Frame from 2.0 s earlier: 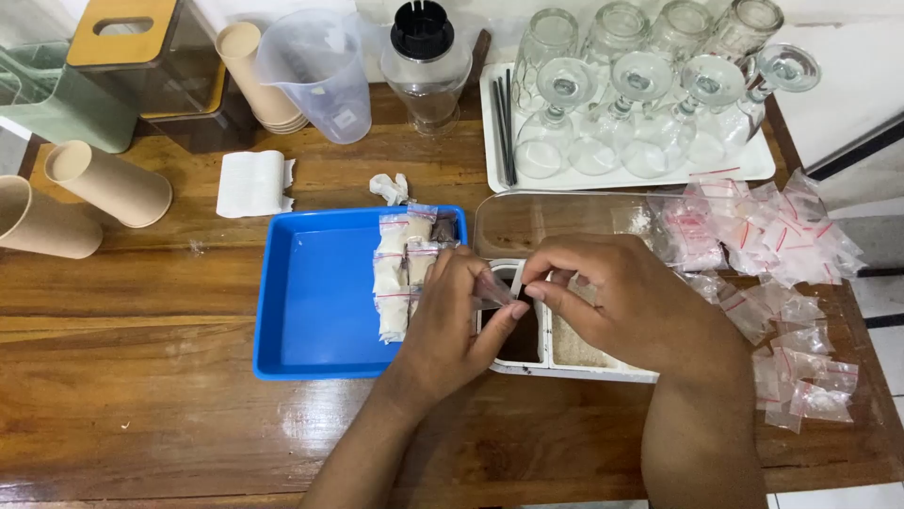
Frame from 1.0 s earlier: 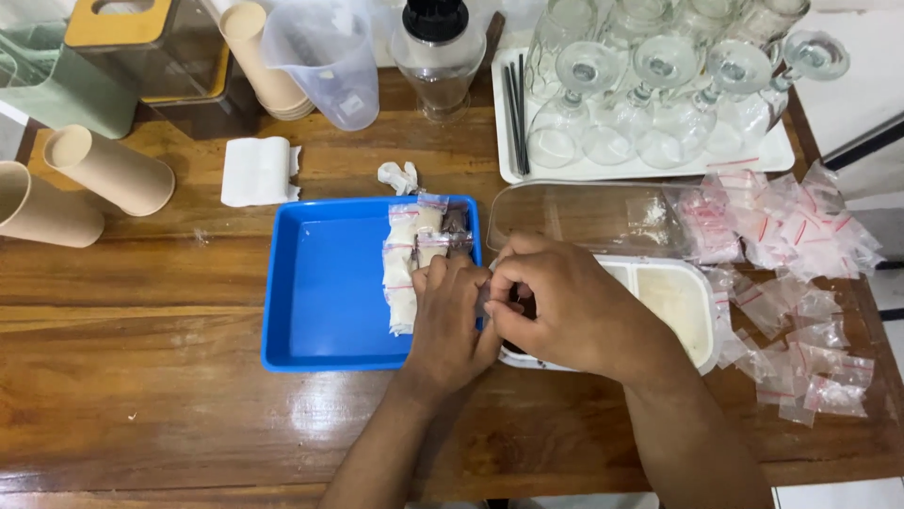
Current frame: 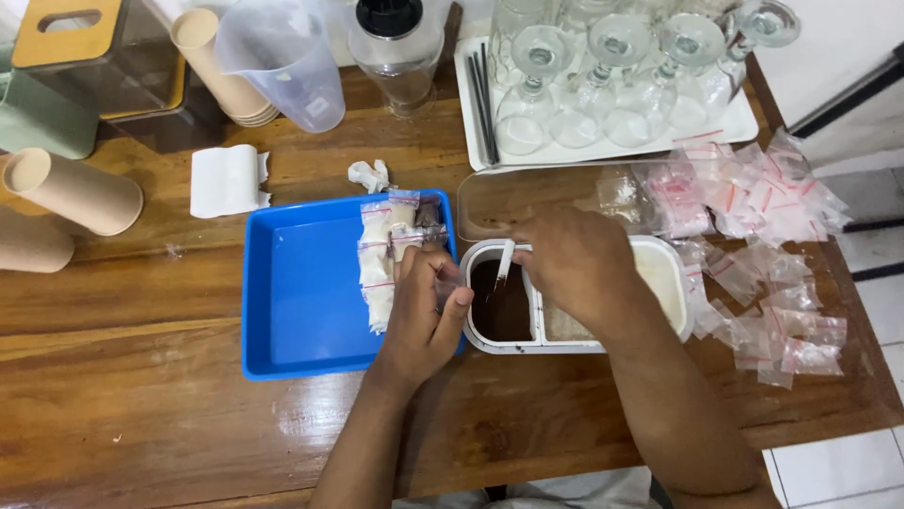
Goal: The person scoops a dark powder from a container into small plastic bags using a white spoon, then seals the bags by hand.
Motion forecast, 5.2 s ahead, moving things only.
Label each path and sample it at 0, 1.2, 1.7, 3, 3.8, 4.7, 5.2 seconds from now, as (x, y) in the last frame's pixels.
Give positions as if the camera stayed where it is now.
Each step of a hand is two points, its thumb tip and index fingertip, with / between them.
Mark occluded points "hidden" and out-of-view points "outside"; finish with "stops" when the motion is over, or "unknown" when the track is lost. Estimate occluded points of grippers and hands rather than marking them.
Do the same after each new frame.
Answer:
small white plastic spoon: (506, 260) (524, 284) (540, 283) (507, 285) (534, 285) (532, 281) (543, 269)
small clear zip bag: (446, 294) (448, 294) (447, 292) (457, 301) (448, 302) (460, 304) (472, 306)
left hand: (466, 289)/(454, 282) (474, 291)/(456, 276) (475, 290)/(456, 274) (484, 304)/(465, 293) (473, 308)/(457, 294) (484, 310)/(465, 301) (494, 316)/(478, 288)
right hand: (513, 258)/(525, 241) (550, 288)/(545, 285) (575, 294)/(572, 289) (516, 283)/(513, 284) (548, 274)/(529, 273) (554, 263)/(539, 264) (583, 246)/(568, 246)

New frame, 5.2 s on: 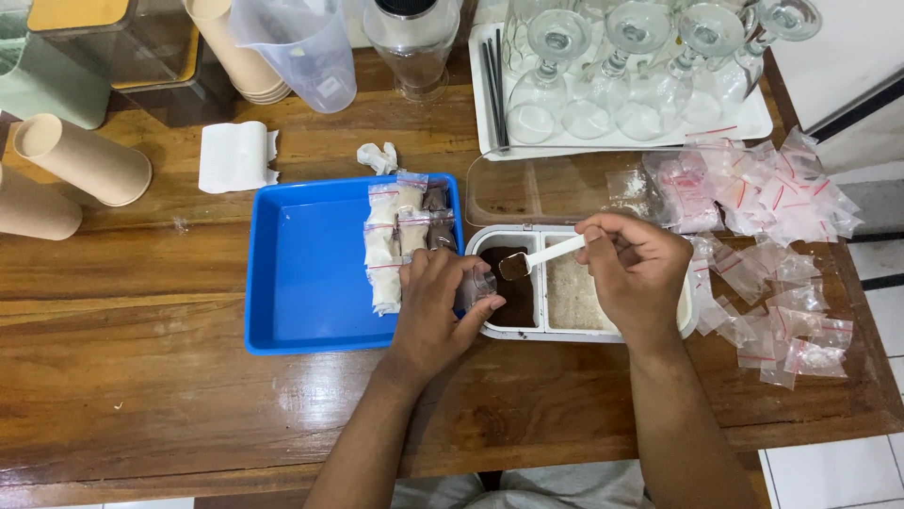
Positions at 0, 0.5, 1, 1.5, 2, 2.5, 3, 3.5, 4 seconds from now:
small white plastic spoon: (551, 253) (541, 257) (533, 261) (519, 269) (511, 272) (527, 260) (527, 258) (515, 251) (530, 265)
small clear zip bag: (477, 288) (477, 287) (477, 288) (479, 292) (479, 289) (493, 269) (499, 270) (475, 274) (454, 286)
left hand: (499, 299)/(484, 271) (502, 300)/(485, 268) (504, 298)/(486, 269) (511, 302)/(493, 271) (507, 296)/(489, 265) (504, 282)/(499, 248) (521, 275)/(501, 258) (497, 267)/(488, 252) (478, 284)/(465, 278)
right hand: (593, 232)/(578, 231) (580, 237)/(567, 239) (570, 239)/(556, 240) (552, 247)/(537, 254) (542, 255)/(529, 259) (559, 250)/(547, 252) (550, 247)/(538, 239) (534, 250)/(533, 237) (545, 250)/(535, 254)

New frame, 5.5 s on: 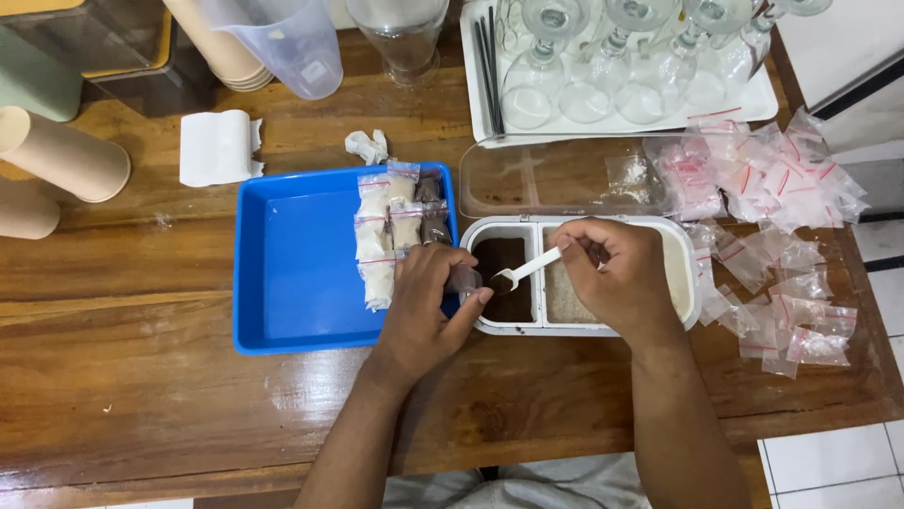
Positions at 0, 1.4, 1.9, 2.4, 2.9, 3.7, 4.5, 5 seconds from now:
small white plastic spoon: (535, 264) (515, 266) (495, 274) (518, 258) (520, 260) (535, 259) (526, 256) (498, 271)
small clear zip bag: (465, 281) (468, 286) (463, 284) (456, 276) (441, 285) (458, 281) stops
left hand: (489, 291)/(474, 264) (497, 299)/(485, 256) (491, 292)/(482, 259) (485, 286)/(467, 261) (459, 281)/(451, 275) (487, 289)/(469, 265) (492, 292)/(475, 260) (493, 289)/(477, 264)
right hand: (562, 240)/(552, 249) (547, 243)/(537, 252) (524, 264)/(511, 268) (563, 249)/(553, 252) (538, 245)/(529, 249) (562, 237)/(552, 243) (566, 233)/(555, 245) (529, 252)/(517, 259)

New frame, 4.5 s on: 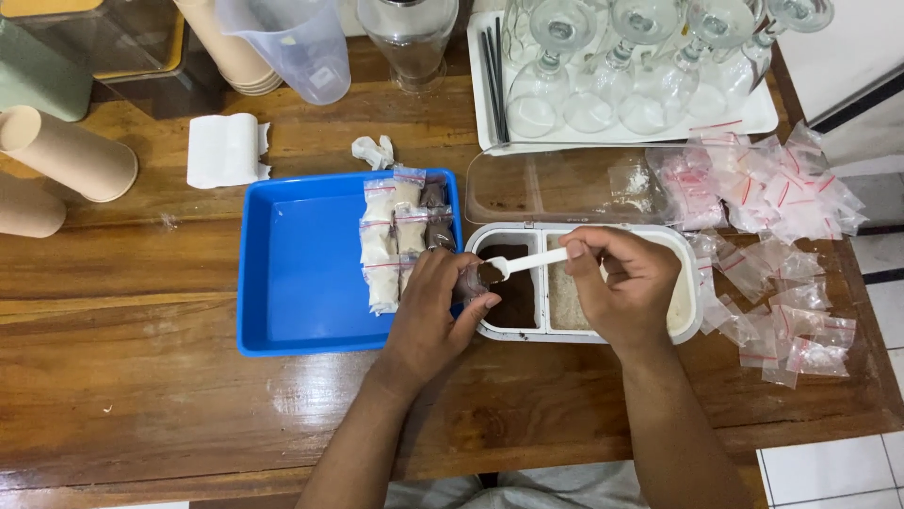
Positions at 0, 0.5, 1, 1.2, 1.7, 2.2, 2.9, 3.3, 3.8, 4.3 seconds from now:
small white plastic spoon: (533, 262) (506, 276) (523, 262) (531, 262) (527, 260) (525, 262) (530, 275) (536, 275) (552, 256) (539, 262)
small clear zip bag: (473, 281) (469, 287) (459, 284) (437, 285) (418, 301) (372, 346) (458, 287) (469, 287) stops
left hand: (497, 296)/(481, 265) (498, 294)/(483, 269) (487, 285)/(470, 267) (430, 271)/(444, 266) (370, 292)/(422, 289) (316, 353)/(380, 341) (493, 300)/(463, 280) (500, 299)/(479, 273) stops
right hand: (572, 239)/(561, 251) (536, 257)/(524, 265) (574, 256)/(563, 258) (567, 242)/(557, 244) (548, 243)/(537, 250) (548, 245)/(541, 249) (546, 257)/(537, 265) (561, 251)/(552, 261) (597, 233)/(585, 237) (579, 238)/(570, 247)

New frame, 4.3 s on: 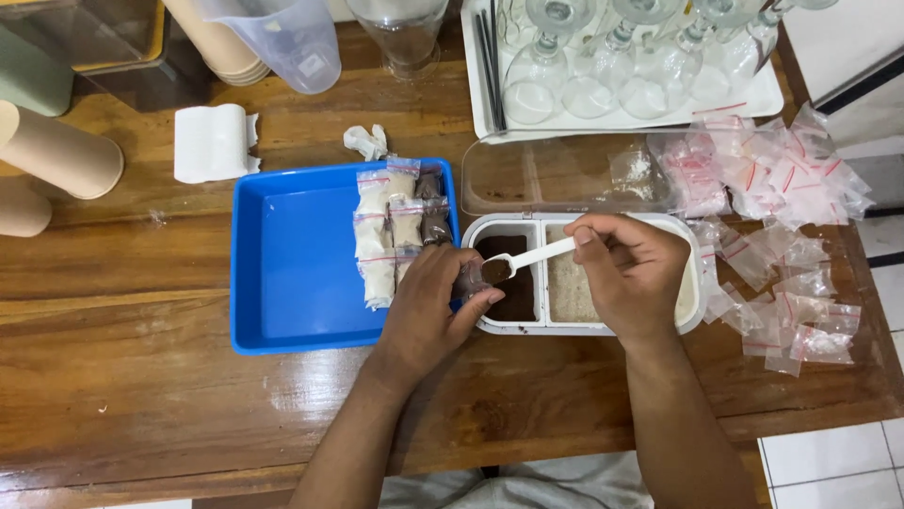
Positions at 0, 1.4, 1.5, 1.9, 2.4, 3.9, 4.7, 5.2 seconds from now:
small white plastic spoon: (538, 254) (510, 267) (513, 266) (535, 259) (552, 242) (537, 265) (523, 270) (523, 268)
small clear zip bag: (473, 280) (479, 274) (482, 272) (479, 271) (430, 301) (454, 278) (453, 271) (459, 269)
left hand: (501, 294)/(481, 268) (512, 289)/(487, 256) (515, 285)/(492, 254) (511, 278)/(488, 257) (374, 272)/(447, 281) (481, 275)/(455, 262) (477, 275)/(451, 251) (484, 281)/(456, 248)
right hand: (580, 229)/(570, 239) (548, 259)/(533, 264) (552, 258)/(534, 264) (585, 249)/(573, 251) (606, 228)/(594, 227) (563, 241)/(553, 245) (539, 249)/(524, 252) (546, 244)/(527, 247)

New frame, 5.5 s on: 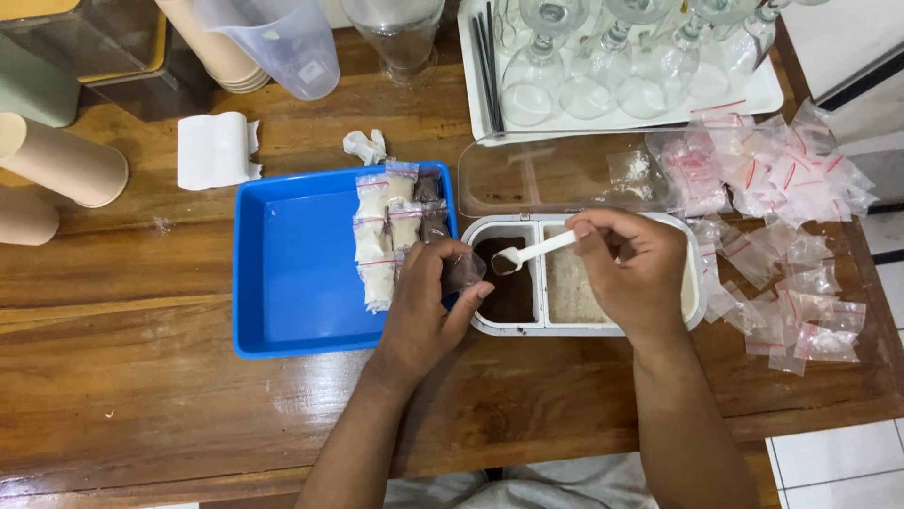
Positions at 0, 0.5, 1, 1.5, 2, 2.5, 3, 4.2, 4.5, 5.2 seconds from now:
small white plastic spoon: (544, 247) (541, 250) (519, 261) (512, 274) (488, 271) (551, 241) (533, 272) (534, 258) (535, 250) hidden
small clear zip bag: (465, 270) (469, 271) (473, 276) (473, 279) (458, 282) (426, 273) (385, 294) (544, 216) (541, 295) (563, 271)
left hand: (488, 286)/(464, 249) (495, 290)/(468, 247) (500, 292)/(476, 253) (498, 291)/(476, 252) (483, 290)/(468, 255) (429, 281)/(443, 253) (310, 268)/(433, 269) (549, 242)/(528, 109) (466, 245)/(498, 83) (553, 254)/(564, 253)
right hand: (579, 224)/(569, 226) (589, 225)/(579, 232) (559, 238)/(547, 249) (548, 259)/(529, 259) (521, 270)/(505, 263) (605, 226)/(588, 216) (558, 253)/(548, 266) (558, 243)/(567, 230) (594, 301)/(603, 304) (596, 264)/(601, 268)

